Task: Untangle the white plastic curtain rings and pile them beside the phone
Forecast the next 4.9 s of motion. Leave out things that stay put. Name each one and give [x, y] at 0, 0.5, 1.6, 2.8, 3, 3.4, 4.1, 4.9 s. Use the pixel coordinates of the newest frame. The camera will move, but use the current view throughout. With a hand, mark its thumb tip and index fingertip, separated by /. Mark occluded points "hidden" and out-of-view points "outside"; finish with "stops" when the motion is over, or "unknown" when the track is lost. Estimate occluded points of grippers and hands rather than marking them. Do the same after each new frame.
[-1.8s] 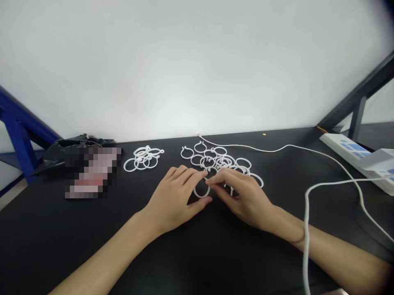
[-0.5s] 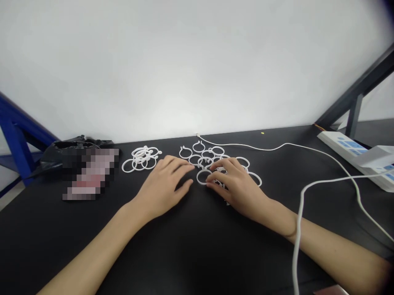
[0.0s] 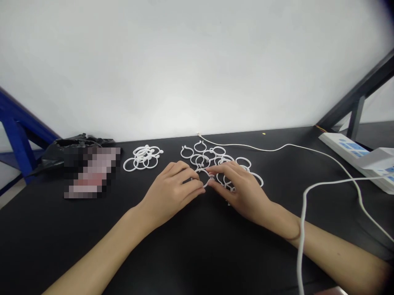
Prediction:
white plastic curtain ring: [203, 178] [200, 180] [158, 155] [160, 159] stops
white plastic curtain ring: hidden hidden [208, 169] [205, 185] [204, 185] [201, 184] [201, 183] [149, 170]
left hand: [203, 187]/[201, 188] [205, 188]/[202, 176] [162, 158]/[156, 147] [207, 193]/[211, 171] [205, 191]/[211, 169] [204, 190]/[205, 171] [206, 190]/[206, 172] [158, 170]/[156, 155]
right hand: [210, 182]/[206, 172] [213, 180]/[209, 176] [206, 188]/[203, 177] [211, 189]/[213, 185] [213, 186]/[213, 182] [216, 184]/[206, 178] [214, 180]/[205, 172] [202, 169]/[203, 170]

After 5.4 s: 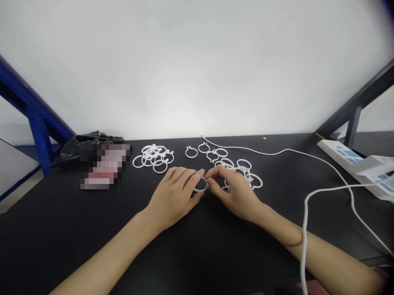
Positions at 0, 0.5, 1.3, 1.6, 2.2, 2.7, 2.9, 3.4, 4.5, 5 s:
white plastic curtain ring: [199, 184] [197, 184] [196, 185] [157, 163] [149, 170] stops
white plastic curtain ring: [191, 152] [191, 152] [191, 152] [191, 152] [193, 156] [192, 176] [190, 184] [189, 185] [190, 181] [140, 165]
left hand: [201, 190]/[204, 172] [197, 191]/[198, 174] [198, 191]/[199, 178] [162, 165]/[159, 156] [156, 162]/[152, 155] [188, 176]/[191, 172] [186, 175]/[189, 176] [190, 181]/[194, 173] [194, 187]/[194, 172] [150, 168]/[146, 160]
right hand: [209, 180]/[207, 180] [208, 185]/[201, 179] [207, 184]/[201, 179] [208, 179]/[203, 169] [195, 157]/[196, 160] [194, 189]/[194, 191] [200, 181]/[192, 176] [200, 184]/[192, 184] [200, 181]/[194, 179] [210, 163]/[213, 152]

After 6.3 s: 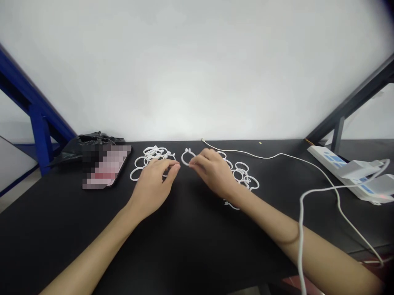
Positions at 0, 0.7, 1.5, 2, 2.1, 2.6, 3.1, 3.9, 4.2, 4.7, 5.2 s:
white plastic curtain ring: [188, 158] [197, 176] [195, 174] [195, 173] [184, 165] [137, 166] [135, 168] [139, 167] stops
white plastic curtain ring: hidden [223, 154] [223, 154] [223, 154] [223, 154] [223, 154] [216, 157] [206, 162] [195, 171] [192, 181] [192, 174]
white plastic curtain ring: hidden [213, 158] [213, 158] [213, 158] [213, 158] [213, 158] [213, 158] [199, 166] [191, 176] [187, 183] [186, 177]
left hand: [179, 165]/[180, 167] [195, 186]/[195, 192] [194, 183]/[194, 185] [192, 180]/[194, 181] [184, 172]/[185, 174] [140, 164]/[141, 168] [129, 167]/[139, 168] [182, 177]/[187, 175] [188, 179]/[192, 174] [188, 175]/[189, 175] [184, 173]/[187, 169]
right hand: [192, 164]/[192, 164] [200, 180]/[192, 176] [204, 176]/[199, 176] [203, 173]/[198, 168] [203, 173]/[200, 160] [205, 169]/[205, 159] [212, 162]/[213, 156] [207, 168]/[205, 168] [201, 174]/[196, 175] [198, 176]/[194, 173] [199, 178]/[195, 175]

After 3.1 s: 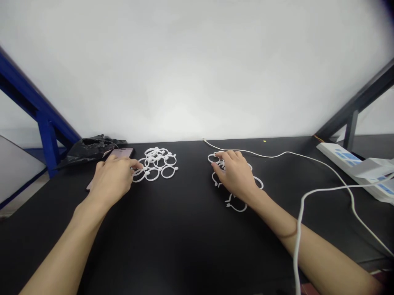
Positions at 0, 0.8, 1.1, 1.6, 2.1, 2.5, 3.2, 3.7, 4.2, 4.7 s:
white plastic curtain ring: [219, 158] [208, 163] [196, 172] [194, 183] [194, 175] [195, 175] [194, 175] [203, 168] [192, 173] [185, 176]
white plastic curtain ring: [214, 158] [202, 166] [192, 177] [188, 185] [188, 179] [191, 177] [191, 177] [193, 184] [201, 194] [201, 194]
left hand: [131, 169]/[141, 170] [183, 178]/[188, 176] [190, 181]/[194, 175] [189, 176]/[191, 176] [185, 175]/[188, 170] [191, 181]/[192, 180] [184, 177]/[193, 170] [187, 180]/[193, 173] [195, 183]/[192, 160] [193, 181]/[190, 167]
right hand: [215, 162]/[215, 156] [209, 168]/[207, 169] [203, 175]/[198, 176] [200, 178]/[195, 174] [201, 179]/[196, 176] [201, 178]/[197, 174] [201, 179]/[198, 176] [208, 171]/[203, 168] [205, 176]/[197, 173] [200, 178]/[197, 168]

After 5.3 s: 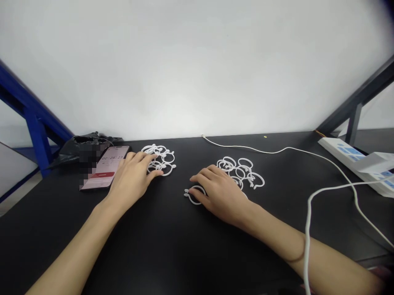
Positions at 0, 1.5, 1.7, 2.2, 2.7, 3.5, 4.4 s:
white plastic curtain ring: [197, 195] [187, 192] [185, 192] [185, 189] [187, 184] [168, 163] [172, 163]
left hand: [160, 169]/[158, 157] [184, 181]/[185, 189] [185, 180]/[183, 188] [186, 180]/[183, 182] [192, 187]/[190, 175] [174, 166]/[170, 153] [177, 169]/[180, 165]
right hand: [191, 189]/[192, 182] [190, 185]/[189, 178] [192, 186]/[186, 183] [193, 185]/[187, 183] [195, 180]/[192, 181] [199, 173]/[197, 162] [216, 186]/[205, 185]

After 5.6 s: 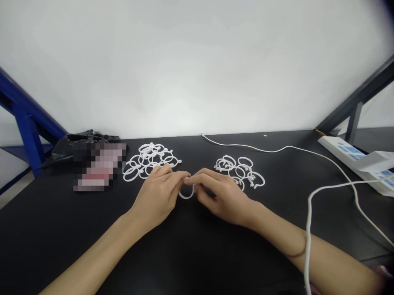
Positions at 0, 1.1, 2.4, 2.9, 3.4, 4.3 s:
white plastic curtain ring: [187, 188] [180, 178] hidden hidden hidden hidden
tangled white curtain rings: [223, 165] [223, 165] [221, 167] [216, 167] [208, 171] [198, 191]
left hand: [181, 178]/[189, 178] [175, 169]/[176, 171] [175, 172]/[179, 172] [180, 175]/[183, 176] [183, 179]/[186, 173] [187, 190]/[199, 174]
right hand: [197, 189]/[185, 186] [198, 183]/[187, 170] [212, 173]/[218, 161] [213, 165]/[214, 164] [206, 168]/[206, 166] [196, 181]/[198, 181]

